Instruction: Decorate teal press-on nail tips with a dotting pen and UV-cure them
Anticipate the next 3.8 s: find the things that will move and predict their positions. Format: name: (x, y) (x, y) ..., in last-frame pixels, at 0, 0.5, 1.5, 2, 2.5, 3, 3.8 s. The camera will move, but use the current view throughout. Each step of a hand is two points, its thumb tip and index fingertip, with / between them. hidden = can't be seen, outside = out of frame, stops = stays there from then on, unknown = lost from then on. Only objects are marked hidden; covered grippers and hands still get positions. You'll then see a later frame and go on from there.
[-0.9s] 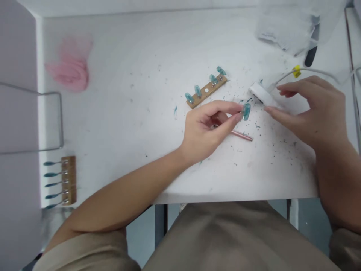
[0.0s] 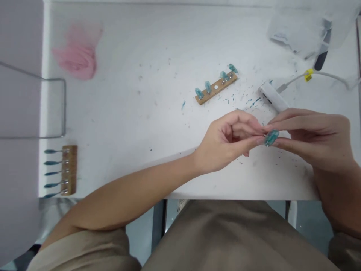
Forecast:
teal nail tip on metal stand: (271, 138) (284, 133) (285, 107) (282, 107) (292, 106) (284, 112) (284, 106)
teal nail tip on metal stand: (208, 87) (208, 87) (208, 87) (208, 84) (248, 86) (283, 113) (286, 114)
wooden nail tip holder strip: (217, 87) (217, 87) (217, 87) (216, 85) (256, 84) (290, 104) (293, 105)
left hand: (279, 150)/(259, 132) (278, 146)/(254, 126) (199, 111)/(187, 64) (204, 105)/(193, 66) (240, 112)/(214, 74) (262, 133)/(262, 90) (274, 141)/(261, 103)
right hand: (265, 144)/(267, 131) (270, 137)/(275, 130) (276, 114)/(283, 105) (274, 114)/(283, 105) (280, 110)/(289, 103) (281, 115)/(287, 108) (282, 111)/(281, 106)

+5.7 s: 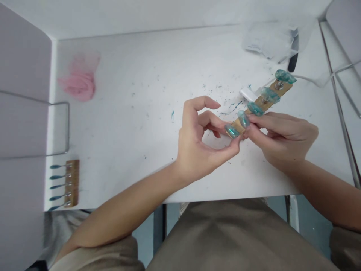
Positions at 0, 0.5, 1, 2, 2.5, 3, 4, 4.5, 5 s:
teal nail tip on metal stand: (255, 108) (257, 111) (255, 109) (248, 100) (212, 89) stops
teal nail tip on metal stand: (243, 119) (245, 122) (243, 120) (247, 122) (245, 115) (242, 118) (238, 123) (212, 97) (216, 104)
wooden nail tip holder strip: (257, 108) (260, 109) (258, 108) (252, 103) (213, 96) stops
rose-gold dotting pen: (226, 133) (226, 133) (226, 133) (226, 133) (226, 133) (226, 133) (221, 131) (219, 130) (226, 127)
left hand: (247, 140)/(223, 112) (246, 143)/(225, 115) (247, 142)/(222, 119) (247, 134)/(214, 113) (205, 114)/(187, 90) (211, 111)/(180, 73) (246, 137)/(240, 126) (218, 103)/(209, 101) (225, 112)/(220, 107)
right hand: (245, 121)/(237, 125) (242, 123)/(236, 129) (242, 124)/(233, 125) (242, 125)/(237, 123) (240, 122)/(241, 121) (239, 124)/(238, 123) (236, 130)/(236, 127) (226, 136)/(217, 133) unknown

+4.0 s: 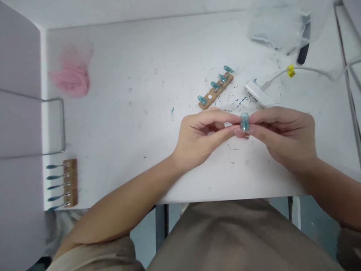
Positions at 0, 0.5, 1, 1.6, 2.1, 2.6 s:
teal nail tip on metal stand: (244, 122) (215, 92) (220, 100) (224, 105) stops
rose-gold dotting pen: (224, 129) (222, 128) (230, 126) (245, 121) stops
left hand: (253, 137)/(247, 125) (222, 100)/(212, 97) (230, 110)/(224, 104) (231, 114)/(231, 112) (233, 114)/(233, 112) (231, 114)/(226, 118)
right hand: (242, 128)/(241, 126) (229, 135)/(220, 131) unknown

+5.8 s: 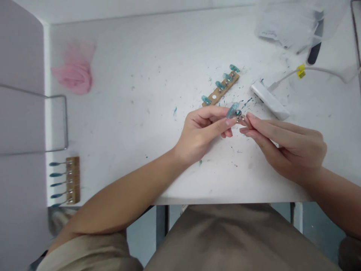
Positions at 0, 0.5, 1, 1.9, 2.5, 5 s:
right hand: (250, 134)/(244, 111) (248, 135)/(237, 118) (251, 131)/(237, 111) (251, 128)/(237, 111) (251, 132)/(245, 109) (251, 131)/(236, 112)

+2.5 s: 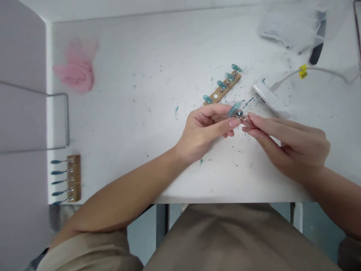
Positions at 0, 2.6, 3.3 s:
right hand: (252, 131)/(248, 108) (253, 130)/(238, 111) (251, 133)/(234, 123)

